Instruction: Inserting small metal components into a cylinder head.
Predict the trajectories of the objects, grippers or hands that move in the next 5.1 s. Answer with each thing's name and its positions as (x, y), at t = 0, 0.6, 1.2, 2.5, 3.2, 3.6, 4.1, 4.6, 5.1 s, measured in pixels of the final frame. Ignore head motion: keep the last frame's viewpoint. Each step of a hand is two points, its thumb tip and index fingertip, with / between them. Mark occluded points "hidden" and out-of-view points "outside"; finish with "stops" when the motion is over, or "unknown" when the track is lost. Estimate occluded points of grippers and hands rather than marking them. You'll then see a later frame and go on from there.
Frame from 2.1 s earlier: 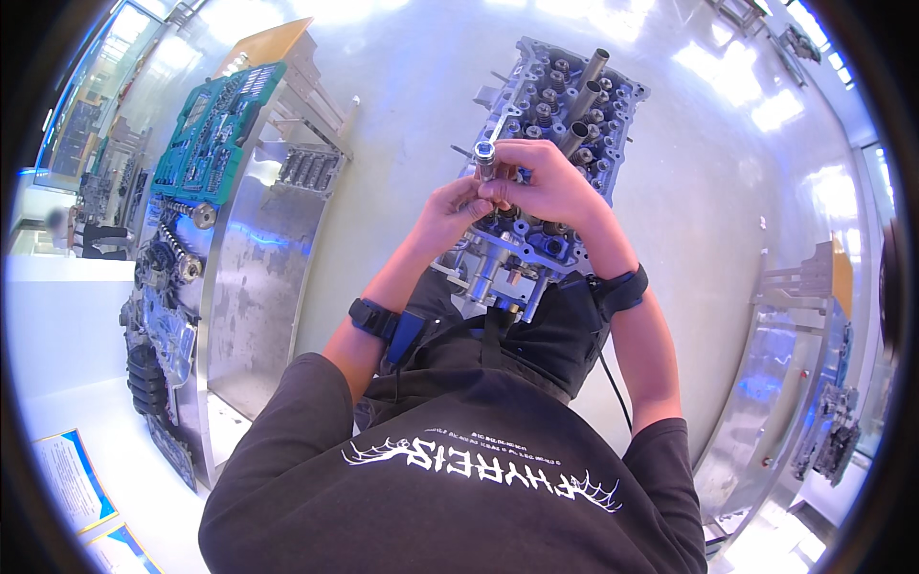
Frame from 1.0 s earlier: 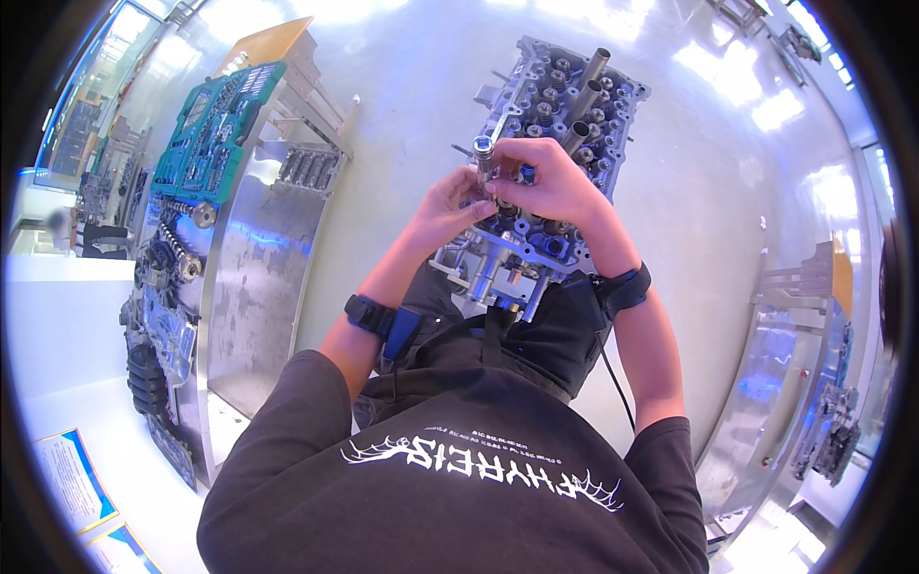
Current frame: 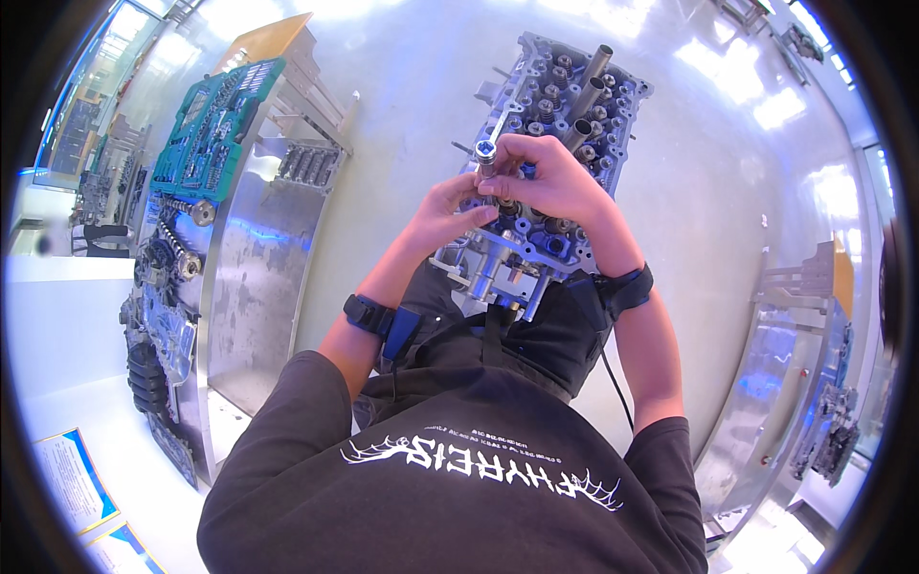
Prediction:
chrome socket extension bar: (487, 169) (486, 171) (486, 175) (490, 174) (491, 183) (512, 180) (514, 170) (522, 175) (522, 172)
left hand: (494, 202)/(499, 181) (496, 201)/(495, 188) (488, 199)/(499, 186) (494, 197)/(493, 196) (499, 211)/(497, 193) (502, 205)/(498, 191) (503, 204)/(511, 187) (514, 203)/(504, 189) (505, 202)/(508, 190)
right hand: (487, 181)/(492, 167) (488, 192)/(494, 169) (493, 194)/(494, 177) (489, 198)/(507, 183) (489, 200)/(497, 186) (486, 197)/(507, 185) (501, 197)/(497, 183) (500, 197)/(519, 179) (492, 198)/(509, 182)

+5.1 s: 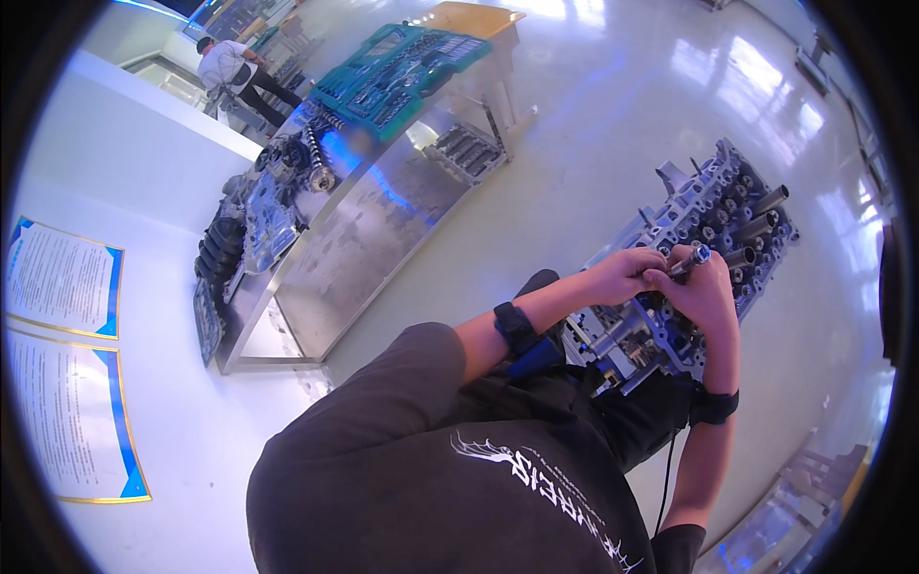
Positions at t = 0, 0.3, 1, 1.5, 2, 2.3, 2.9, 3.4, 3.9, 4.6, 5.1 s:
chrome socket extension bar: (686, 264) (688, 273) (676, 266) (677, 256) (676, 258) (684, 264) (676, 254) (680, 261) (680, 265) (676, 261) (668, 260)

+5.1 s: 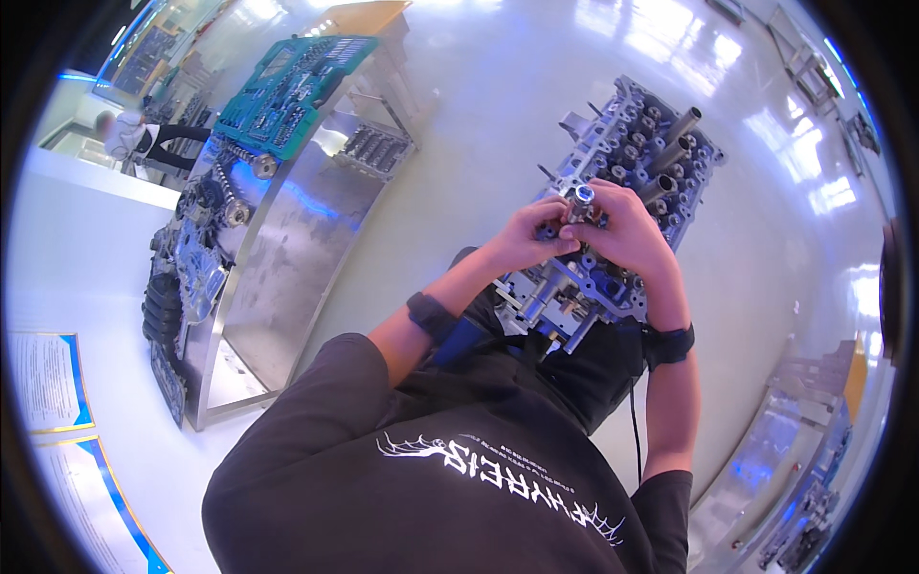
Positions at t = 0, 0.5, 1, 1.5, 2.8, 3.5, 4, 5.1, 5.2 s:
left hand: (579, 244)/(574, 224) (576, 234)/(568, 211) (569, 229)/(572, 218) (578, 241)/(572, 216) (574, 239)/(575, 217) (563, 224)/(573, 214) (572, 240)/(573, 222) stops

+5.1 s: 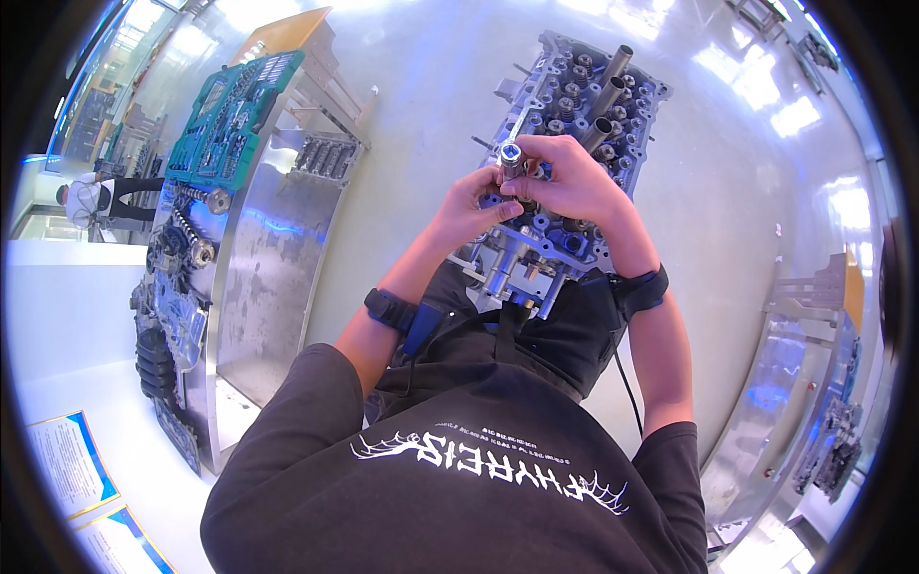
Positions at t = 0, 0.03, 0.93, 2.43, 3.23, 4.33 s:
left hand: (520, 202)/(518, 183) (521, 203)/(518, 183) (514, 194)/(520, 184) (509, 183)/(517, 166) (515, 192)/(517, 178) (521, 199)/(514, 179)

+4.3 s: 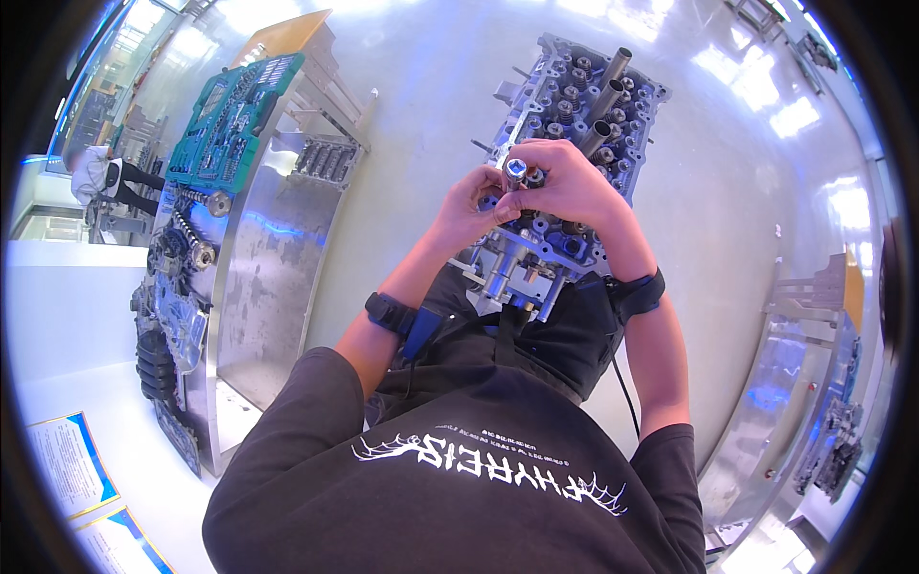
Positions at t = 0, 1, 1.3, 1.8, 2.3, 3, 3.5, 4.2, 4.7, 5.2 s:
left hand: (519, 203)/(512, 183) (509, 190)/(516, 166) (506, 188)/(516, 178) (520, 201)/(515, 192) (509, 192)/(519, 188) (517, 200)/(516, 191) stops
right hand: (507, 199)/(519, 176) (516, 189)/(504, 174) (514, 188)/(507, 177) (501, 199)/(537, 169) (512, 191)/(504, 171) (501, 193)/(524, 169) (507, 198)/(507, 170) (512, 187)/(511, 176) stops

